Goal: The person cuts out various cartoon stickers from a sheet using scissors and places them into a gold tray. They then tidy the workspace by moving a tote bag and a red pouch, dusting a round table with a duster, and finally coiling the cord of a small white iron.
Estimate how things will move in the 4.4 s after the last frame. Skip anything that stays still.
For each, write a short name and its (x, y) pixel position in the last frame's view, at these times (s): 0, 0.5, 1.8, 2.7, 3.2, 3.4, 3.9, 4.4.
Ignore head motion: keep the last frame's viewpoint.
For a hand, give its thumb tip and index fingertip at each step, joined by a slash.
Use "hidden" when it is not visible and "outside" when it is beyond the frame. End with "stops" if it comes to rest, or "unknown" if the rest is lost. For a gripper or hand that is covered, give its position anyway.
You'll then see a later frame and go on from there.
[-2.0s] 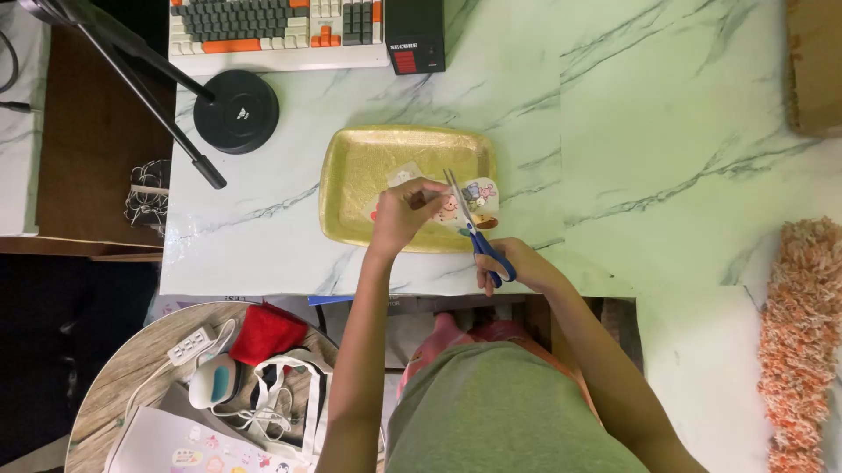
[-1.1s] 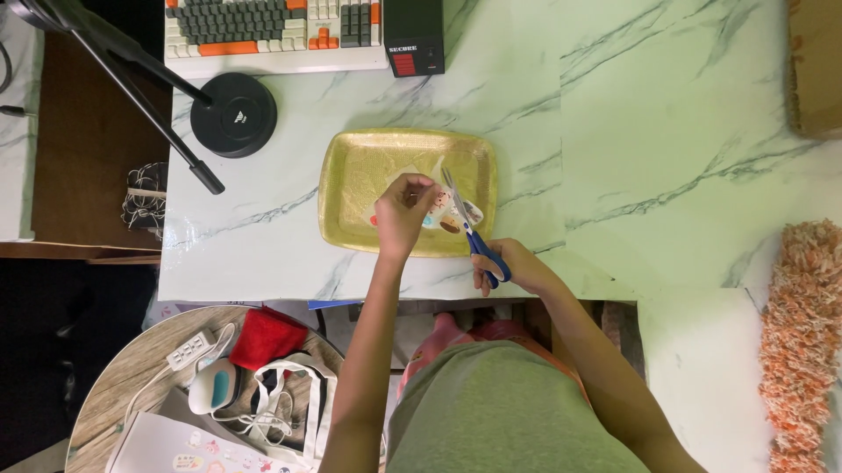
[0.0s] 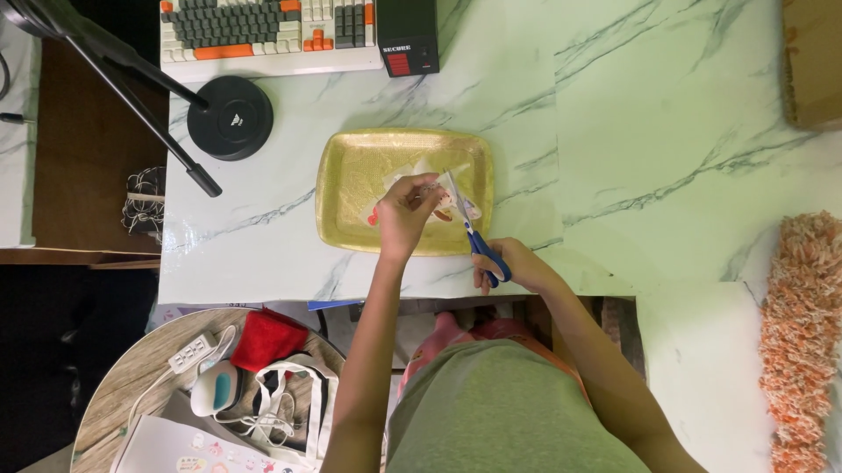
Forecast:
blue-handled scissors: (474, 235) (476, 237) (504, 324) (440, 419) (437, 341) (447, 286) (451, 242) (442, 269)
translucent cartoon sticker sheet: (450, 213) (450, 213) (450, 213) (450, 213) (450, 213) (450, 213) (414, 234) (402, 196)
round pink-and-white sticker: (443, 192) (446, 203) (481, 295) (403, 388) (401, 297) (390, 231) (416, 232) (440, 233)
left hand: (440, 192)/(435, 176) (444, 197)/(436, 182) (492, 294)/(485, 293) (404, 379)/(409, 375) (400, 283)/(397, 271) (389, 222)/(387, 212) (421, 212)/(427, 200) (375, 186)/(367, 180)
right hand: (473, 258)/(479, 270) (477, 260)/(483, 271) (501, 348)/(502, 357) (437, 444)/(445, 450) (429, 364)/(443, 374) (440, 305)/(449, 315) (445, 257)/(451, 274) (439, 289)/(444, 304)

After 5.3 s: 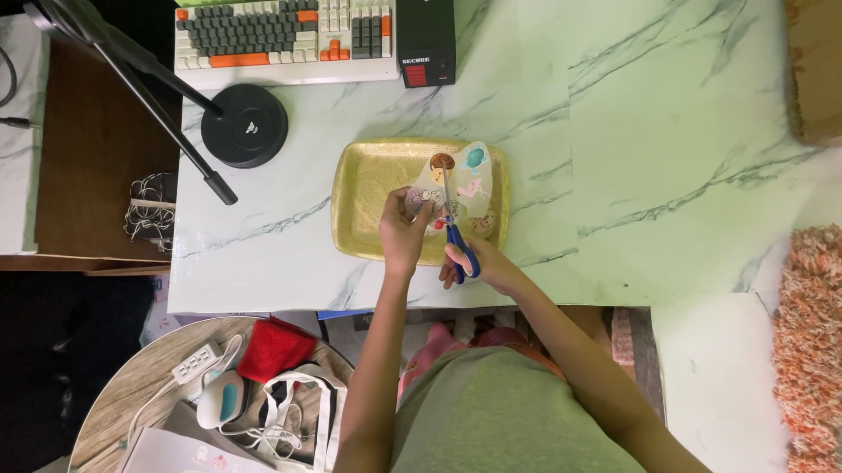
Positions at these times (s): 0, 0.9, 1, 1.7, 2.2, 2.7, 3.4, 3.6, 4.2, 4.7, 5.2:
blue-handled scissors: (453, 231) (459, 239) (460, 240) (467, 246) (459, 272) (460, 306) (425, 415) (422, 422) (454, 344) (473, 263) (472, 241)
translucent cartoon sticker sheet: (455, 181) (459, 197) (460, 198) (449, 227) stops
purple-and-white cartoon sticker: hidden hidden hidden (430, 208) (410, 213) (429, 284) (390, 390) (381, 397) (408, 295) (407, 193) (406, 189)
left hand: (428, 204)/(419, 190) (428, 208)/(419, 187) (430, 211)/(423, 189) (430, 214)/(424, 188) (413, 218)/(391, 202) (435, 294)/(421, 275) (394, 406)/(382, 385) (385, 414)/(373, 391) (397, 310)/(394, 301) (423, 225)/(411, 205) (434, 236)/(411, 205)
right hand: (447, 245)/(450, 262) (456, 259)/(464, 274) (457, 261)/(465, 276) (465, 269)/(478, 283) (460, 294)/(460, 310) (461, 329)/(463, 341) (425, 442)/(435, 450) (422, 452)/(435, 458) (453, 366)/(457, 378) (472, 280)/(475, 300) (470, 258)/(477, 277)

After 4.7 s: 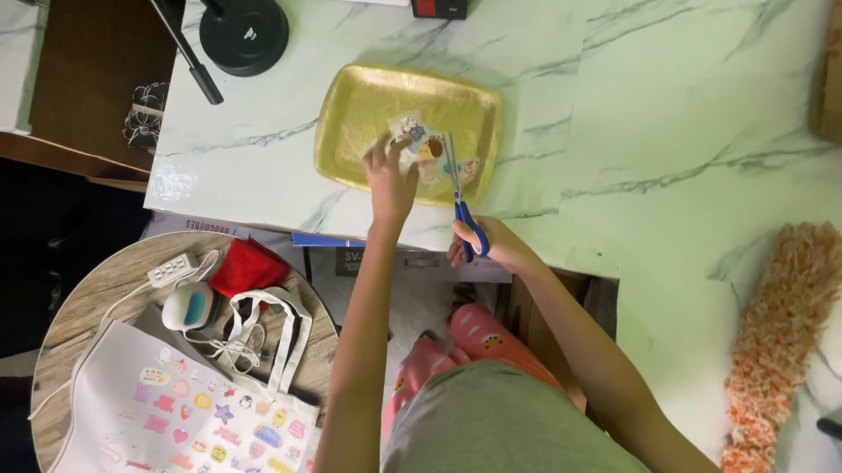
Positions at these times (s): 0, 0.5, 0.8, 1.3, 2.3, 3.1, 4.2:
blue-handled scissors: (460, 206) (464, 186) (467, 181) (460, 181) (431, 194) (438, 215) (375, 351)
translucent cartoon sticker sheet: (441, 163) (441, 163) (441, 163) (435, 162) (416, 107) (372, 146) (305, 342)
left hand: (417, 164)/(407, 139) (428, 182)/(410, 147) (431, 187)/(424, 137) (433, 190)/(428, 160) (402, 133)/(397, 130) (399, 169)/(395, 160) (345, 329)/(345, 315)
right hand: (455, 222)/(457, 245) (458, 201)/(463, 224) (460, 196)/(461, 221) (450, 194)/(452, 218) (425, 210)/(430, 230) (430, 234)/(431, 248) (364, 374)/(376, 385)

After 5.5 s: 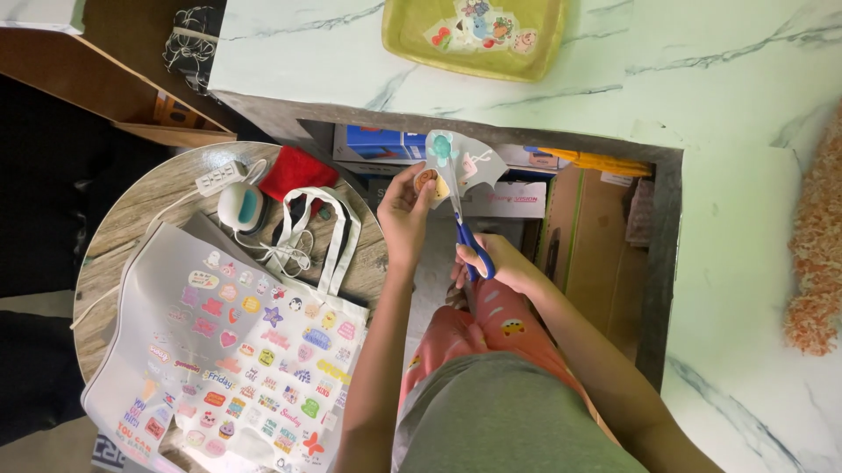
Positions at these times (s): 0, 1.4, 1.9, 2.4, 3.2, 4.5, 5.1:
blue-handled scissors: (462, 227) (517, 47) (518, 41) (532, 45) (534, 64) (514, 55) (514, 53)
translucent cartoon sticker sheet: (460, 164) outside outside outside outside outside outside
brown-and-yellow cartoon sticker: hidden hidden outside (470, 20) (456, 25) stops
left hand: (431, 183)/(423, 165) (492, 8)/outside (491, 1)/outside (468, 33)/(470, 9) (477, 1)/outside outside (478, 1)/outside
right hand: (458, 246)/(462, 261) (516, 66)/(518, 93) (517, 57)/(523, 84) (529, 61)/(536, 85) (535, 77)/(535, 108) (510, 73)/(516, 96) (514, 75)/(520, 94)

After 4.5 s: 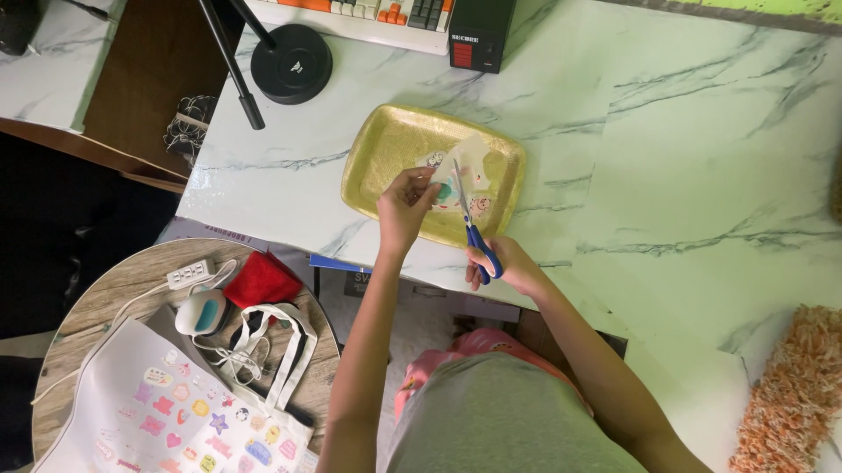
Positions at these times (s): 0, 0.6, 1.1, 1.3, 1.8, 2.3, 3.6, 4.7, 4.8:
blue-handled scissors: (472, 230) (473, 229) (472, 230) (469, 233) (486, 227) (490, 234) (435, 337) (417, 385) (418, 384)
translucent cartoon sticker sheet: (462, 171) (473, 178) (468, 195) (468, 195) (468, 195) (458, 208) outside outside outside
teal oval sticker: hidden hidden (441, 199) (433, 201) (418, 202) (405, 203) stops
left hand: (437, 186)/(432, 171) (439, 187)/(438, 172) (441, 189)/(442, 175) (434, 189)/(428, 177) (460, 233)/(462, 196) (464, 227)/(463, 198) (408, 282)/(398, 268) (384, 348)/(370, 327) (384, 347)/(369, 325)
right hand: (466, 248)/(472, 265) (469, 251)/(476, 265) (468, 252)/(476, 266) (469, 257)/(480, 269) (480, 245)/(486, 261) (483, 250)/(487, 270) (424, 359)/(427, 365) (408, 406)/(412, 416) (408, 407)/(413, 417)

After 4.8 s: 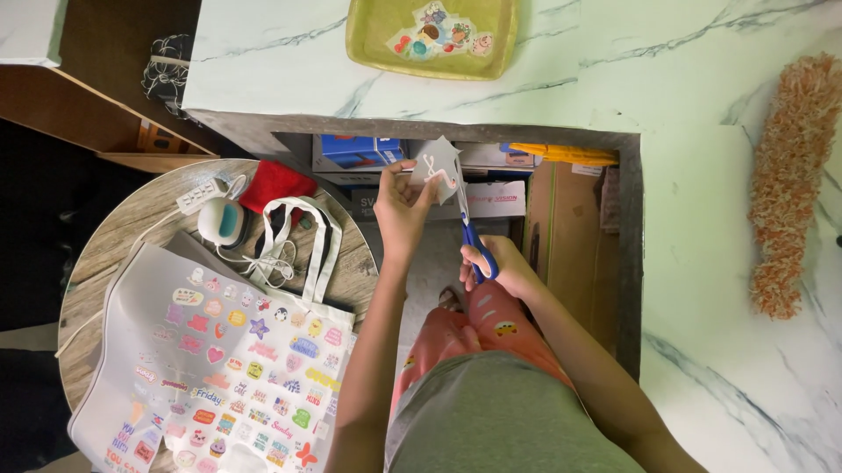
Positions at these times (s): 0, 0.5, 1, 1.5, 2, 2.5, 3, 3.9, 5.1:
translucent cartoon sticker sheet: (437, 171) (439, 168) (441, 170) (442, 170) (429, 168) (426, 171) (427, 155) (444, 134) (377, 135)
left hand: (434, 181)/(414, 164) (436, 185)/(419, 168) (433, 187)/(419, 167) (434, 185)/(419, 162) (428, 183)/(425, 164) (432, 190)/(428, 178) (432, 184)/(413, 160) (434, 178)/(420, 157) (416, 183)/(410, 168)

